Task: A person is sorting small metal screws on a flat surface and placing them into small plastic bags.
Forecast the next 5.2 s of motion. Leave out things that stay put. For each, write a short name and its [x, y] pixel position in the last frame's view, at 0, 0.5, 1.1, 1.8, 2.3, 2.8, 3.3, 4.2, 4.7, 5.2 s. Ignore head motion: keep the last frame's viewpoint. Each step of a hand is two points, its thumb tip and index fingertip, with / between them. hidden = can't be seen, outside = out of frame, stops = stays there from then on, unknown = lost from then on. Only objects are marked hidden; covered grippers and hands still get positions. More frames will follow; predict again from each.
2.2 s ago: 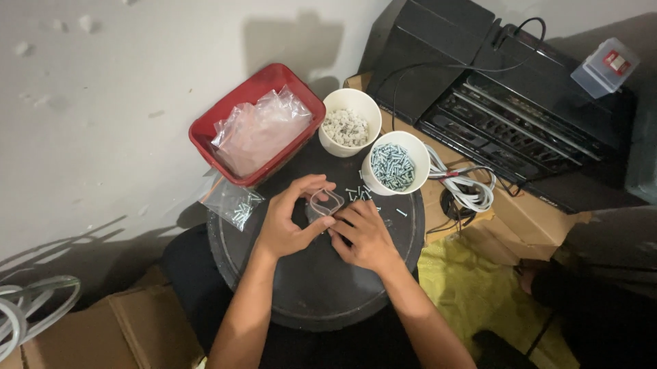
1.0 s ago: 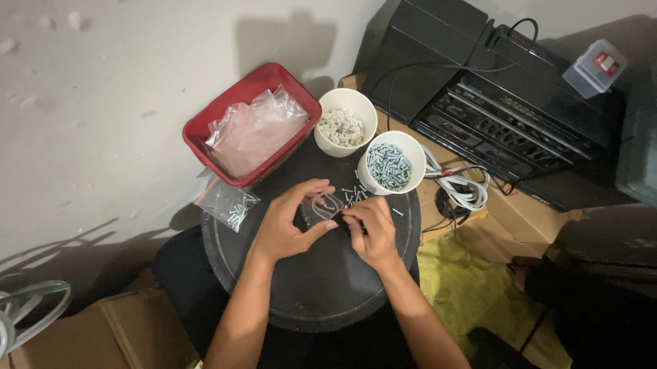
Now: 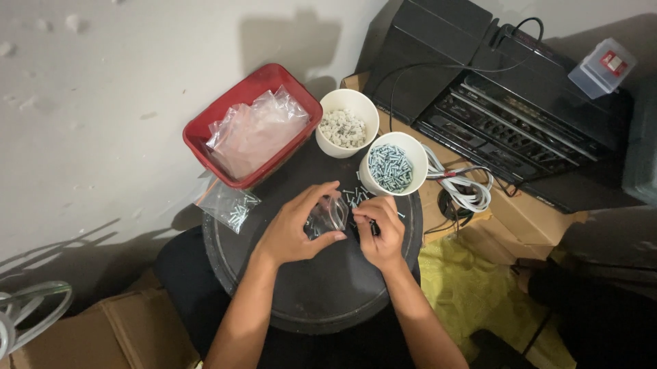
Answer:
small clear zip bag: [328, 214] [310, 198] [327, 214] [329, 217] [319, 202] [311, 194] [321, 205] [322, 202] [330, 211] [325, 208]
left hand: [344, 235]/[339, 185] [308, 208]/[304, 168] [346, 234]/[336, 183] [346, 236]/[341, 188] [326, 213]/[311, 167] [314, 208]/[293, 157] [323, 209]/[316, 166] [325, 211]/[325, 173] [347, 232]/[335, 180] [340, 225]/[328, 174]
right hand: [358, 209]/[353, 209] [362, 209]/[358, 210] [351, 211]/[356, 208] [355, 208]/[352, 209] [338, 215]/[336, 208] [328, 219]/[328, 217] [343, 212]/[342, 212] [356, 206]/[354, 207] [355, 207]/[356, 207] [350, 212]/[347, 212]

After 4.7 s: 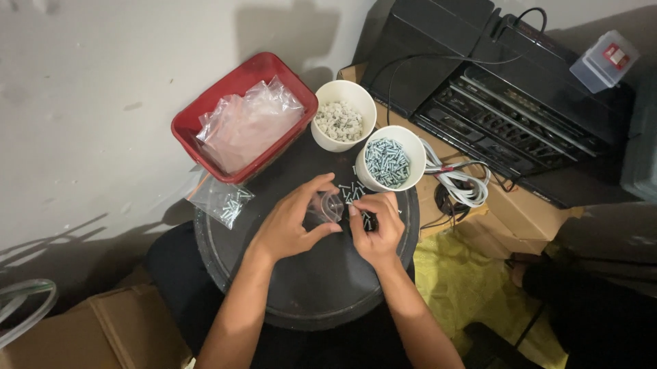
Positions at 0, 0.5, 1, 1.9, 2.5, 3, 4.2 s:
small clear zip bag: [326, 207] [321, 203] [312, 191] [321, 205] [324, 206] [318, 196] [313, 191]
small silver screw: hidden hidden [324, 215] [346, 206] [350, 202] [338, 187] hidden
left hand: [343, 229]/[332, 175] [337, 221]/[325, 169] [323, 205]/[301, 155] [337, 224]/[331, 177] [338, 228]/[333, 181] [333, 215]/[322, 168] [322, 204]/[319, 167]
right hand: [352, 203]/[353, 203] [347, 208]/[344, 208] [328, 217]/[327, 215] [350, 207]/[352, 207] [356, 201]/[355, 203] [342, 189]/[341, 189] [333, 206]/[331, 206]

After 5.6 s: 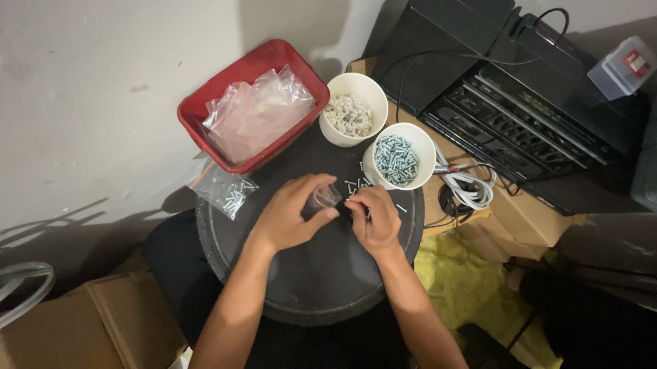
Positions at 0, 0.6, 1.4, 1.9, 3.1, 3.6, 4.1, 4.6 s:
small clear zip bag: [323, 198] [325, 206] [301, 178] [304, 176] [322, 190] [331, 198] stops
left hand: [337, 211]/[336, 180] [344, 223]/[339, 185] [291, 186]/[300, 149] [306, 189]/[306, 149] [329, 202]/[324, 160] [344, 216]/[336, 169] stops
right hand: [349, 198]/[352, 197] [343, 201]/[337, 200] [367, 201]/[368, 199] [333, 210]/[337, 201] [352, 194]/[355, 204] [351, 192]/[359, 212] [347, 195]/[361, 221] [354, 199]/[351, 211]

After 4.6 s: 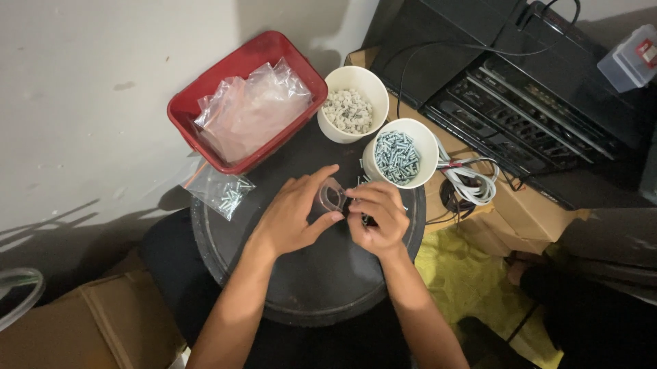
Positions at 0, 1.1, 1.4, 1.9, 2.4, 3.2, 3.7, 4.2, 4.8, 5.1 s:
small clear zip bag: [330, 197] [335, 202] [337, 200] [336, 201] [333, 207] [336, 208] [335, 211] [333, 206] [338, 202] [326, 202]
left hand: [343, 215]/[338, 167] [325, 190]/[328, 190] [328, 192]/[327, 189] [331, 199]/[329, 192] [331, 198]/[330, 199] [333, 202]/[332, 203] [337, 204]/[339, 207] [338, 205]/[342, 204] [327, 197]/[333, 195] [322, 196]/[328, 194]
right hand: [353, 199]/[351, 211] [358, 191]/[357, 189] [361, 190]/[360, 192] [357, 191]/[355, 193] [347, 197]/[347, 199] [345, 200]/[345, 198] [343, 204]/[342, 204] [352, 196]/[347, 197] [341, 203]/[346, 193] [338, 197]/[335, 197]

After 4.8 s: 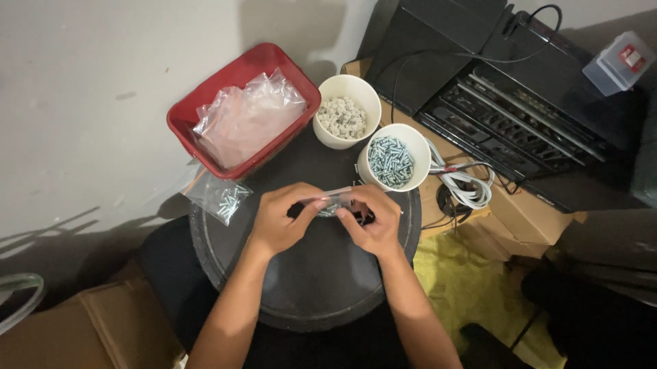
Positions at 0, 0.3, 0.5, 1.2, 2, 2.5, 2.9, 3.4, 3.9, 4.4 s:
small clear zip bag: [333, 203] [321, 203] [299, 212] [255, 175] [229, 192] [234, 197] [232, 196] [229, 200] stops
left hand: [322, 199]/[328, 197] [317, 197]/[323, 196] [297, 211]/[302, 208] [252, 174]/[239, 158] [217, 180]/[207, 175] [230, 189]/[225, 177] [228, 185]/[225, 175] [216, 183]/[217, 171] stops
right hand: [336, 205]/[341, 195] [333, 199]/[330, 198] [310, 207]/[311, 206] [281, 191]/[284, 183] [252, 220]/[246, 202] [253, 216]/[248, 200] [252, 208]/[251, 210] [249, 212]/[245, 198] [258, 205]/[251, 204] [254, 212]/[250, 206]

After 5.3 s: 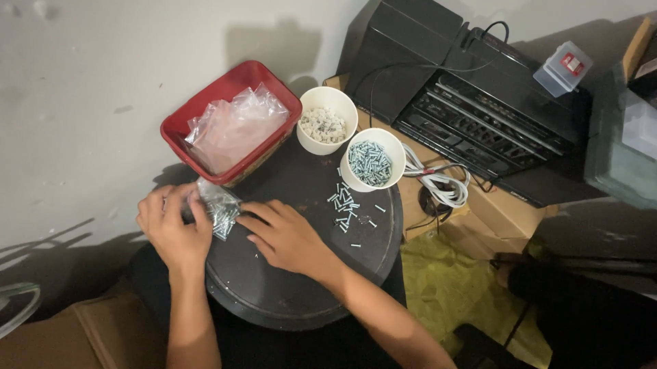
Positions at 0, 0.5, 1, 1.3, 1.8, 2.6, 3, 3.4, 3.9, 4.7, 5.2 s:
small silver screw: [355, 245] [352, 247] [308, 231] [307, 242] stops
small silver screw: hidden hidden hidden hidden hidden hidden hidden hidden hidden [333, 226] [311, 231]
left hand: [191, 195]/[194, 191] [285, 220]/[291, 209] [283, 217]/[291, 202] [283, 217]/[288, 203] [282, 218]/[287, 202] [281, 216]/[288, 204] [281, 215]/[286, 203] stops
right hand: [249, 232]/[238, 220] [354, 249]/[351, 245] [314, 241]/[310, 236] [330, 236]/[333, 226] [328, 234]/[326, 226] [326, 232]/[323, 226] [324, 232]/[323, 230] [325, 233]/[322, 232] [322, 238]/[316, 235] [338, 231]/[338, 227] [315, 236]/[313, 229]

